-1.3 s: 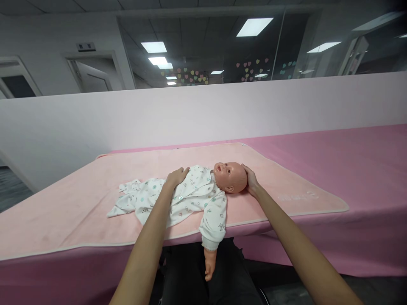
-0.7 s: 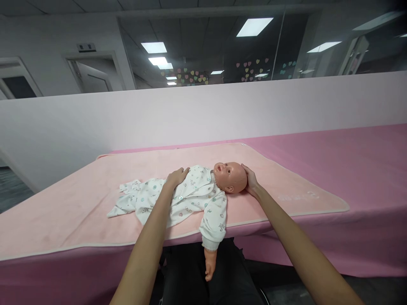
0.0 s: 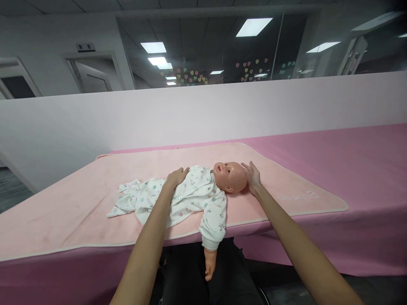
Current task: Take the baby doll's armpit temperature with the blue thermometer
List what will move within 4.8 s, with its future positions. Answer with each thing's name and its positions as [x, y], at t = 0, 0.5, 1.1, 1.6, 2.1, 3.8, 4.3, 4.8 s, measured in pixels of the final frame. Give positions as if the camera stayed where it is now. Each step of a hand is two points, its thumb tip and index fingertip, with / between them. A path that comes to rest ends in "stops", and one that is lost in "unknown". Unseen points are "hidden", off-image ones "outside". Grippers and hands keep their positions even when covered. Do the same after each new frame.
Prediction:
left hand: [189, 168]/[185, 175] [189, 168]/[185, 175] [189, 168]/[185, 175] [189, 168]/[185, 175] [189, 168]/[185, 175] [210, 185]/[209, 180] unknown
right hand: [250, 163]/[239, 164] [248, 163]/[236, 165] [242, 164]/[228, 167] [244, 164]/[232, 167] [247, 163]/[237, 166] [242, 165]/[239, 167] [197, 175]/[196, 177] [211, 152]/[208, 155]

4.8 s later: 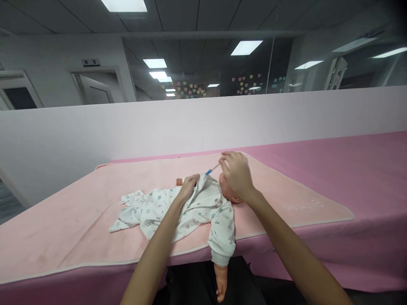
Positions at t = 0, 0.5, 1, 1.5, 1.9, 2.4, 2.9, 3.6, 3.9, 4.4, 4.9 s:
blue-ended glass thermometer: [214, 169] [215, 157] [209, 161] [247, 207] [253, 207] stops
left hand: [201, 174]/[205, 185] [219, 184]/[214, 193] [219, 188]/[215, 187] [216, 188]/[216, 190] [216, 187]/[215, 190] [216, 188]/[215, 190] [209, 183]/[211, 185] [211, 190]/[213, 190] [207, 187]/[208, 186] [206, 187]/[206, 185] [209, 187]/[211, 188]
right hand: [220, 162]/[216, 165] [240, 150]/[233, 153] [233, 156]/[228, 150] [265, 203]/[264, 197] [272, 209]/[267, 208] [258, 209]/[252, 199] [212, 187]/[207, 186] [212, 187]/[210, 187] [210, 189]/[209, 190] [212, 189]/[207, 190] [214, 189]/[212, 189]

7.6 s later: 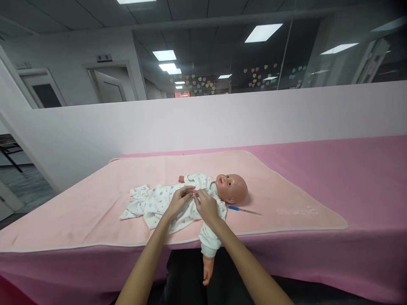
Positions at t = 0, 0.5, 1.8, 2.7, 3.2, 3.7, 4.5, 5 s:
left hand: [194, 194]/[196, 189] [192, 199]/[193, 199] [194, 201]/[194, 200] [194, 201]/[194, 199] [194, 203]/[195, 201] [192, 201]/[194, 202] [176, 205]/[181, 199] [174, 206]/[181, 203]
right hand: [195, 196]/[194, 195] [196, 196]/[194, 196] [198, 199]/[195, 198] [198, 198]/[195, 196] [198, 198]/[196, 196] [197, 198]/[196, 197] [201, 198]/[196, 197] [182, 209]/[182, 207]

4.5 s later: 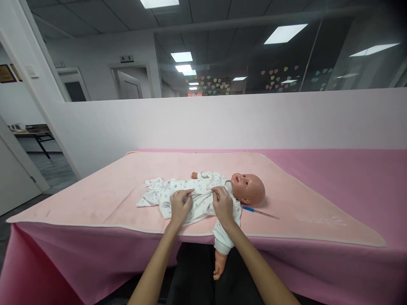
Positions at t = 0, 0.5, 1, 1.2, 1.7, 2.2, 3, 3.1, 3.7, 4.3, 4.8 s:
right hand: [216, 192]/[210, 191] [197, 201]/[196, 199] [199, 198]/[197, 198] [200, 198]/[197, 197] [202, 199]/[197, 198] [201, 198]/[197, 197] [201, 199]/[197, 199] [201, 199]/[197, 199] [201, 199]/[197, 199] [201, 197]/[199, 193] [202, 197]/[200, 193]

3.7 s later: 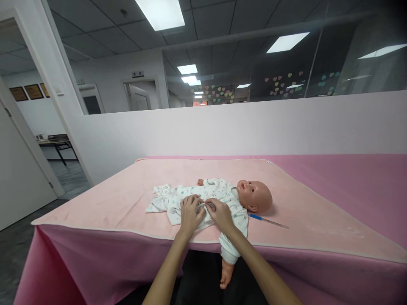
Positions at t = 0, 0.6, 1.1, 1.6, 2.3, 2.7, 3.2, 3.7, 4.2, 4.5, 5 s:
right hand: [208, 205]/[204, 205] [208, 203]/[206, 199] [208, 203]/[207, 199] [209, 203]/[208, 200] stops

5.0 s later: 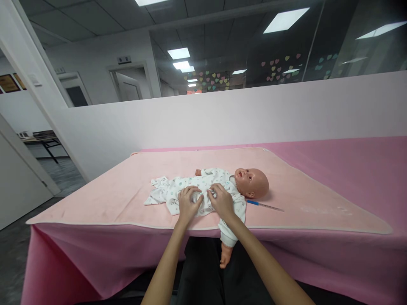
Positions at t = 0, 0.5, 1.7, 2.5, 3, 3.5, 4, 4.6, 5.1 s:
blue-ended glass thermometer: [265, 205] [265, 205] [269, 201] [265, 198] [260, 177] [236, 161] [231, 165] [232, 178] [240, 184]
right hand: [210, 190]/[209, 191] [222, 195]/[224, 185] [269, 194]/[271, 201] [268, 189]/[269, 194] [275, 167]/[269, 166] [246, 148]/[244, 151] [246, 157]/[243, 158] [249, 165]/[243, 165] [254, 168]/[247, 169]

